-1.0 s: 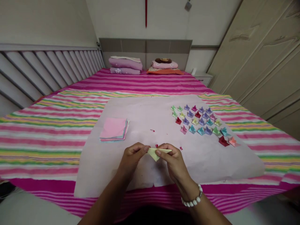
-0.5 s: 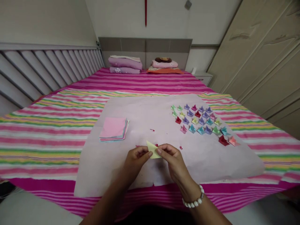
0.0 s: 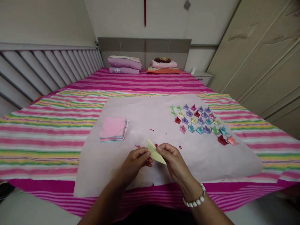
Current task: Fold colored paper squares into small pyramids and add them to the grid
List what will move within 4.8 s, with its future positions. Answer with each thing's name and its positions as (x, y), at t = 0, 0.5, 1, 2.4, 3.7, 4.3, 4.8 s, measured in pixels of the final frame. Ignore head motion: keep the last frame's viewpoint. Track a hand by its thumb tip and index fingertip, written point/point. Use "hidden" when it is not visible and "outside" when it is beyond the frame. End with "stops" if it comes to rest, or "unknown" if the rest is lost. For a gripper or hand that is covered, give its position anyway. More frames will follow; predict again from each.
pale yellow folded paper: (155, 153) (156, 159) (155, 158) (154, 148) (155, 152) (154, 149) (153, 152)
left hand: (152, 152)/(154, 156) (152, 158)/(152, 157) (151, 157)/(152, 156) (154, 152)/(145, 139) (153, 155)/(154, 148) (151, 151)/(151, 154) (155, 147)/(155, 150)
right hand: (157, 147)/(158, 152) (156, 148)/(159, 155) (157, 149)/(157, 153) (159, 149)/(156, 153) (159, 148)/(157, 147) (154, 156)/(154, 153) (150, 158)/(153, 161)

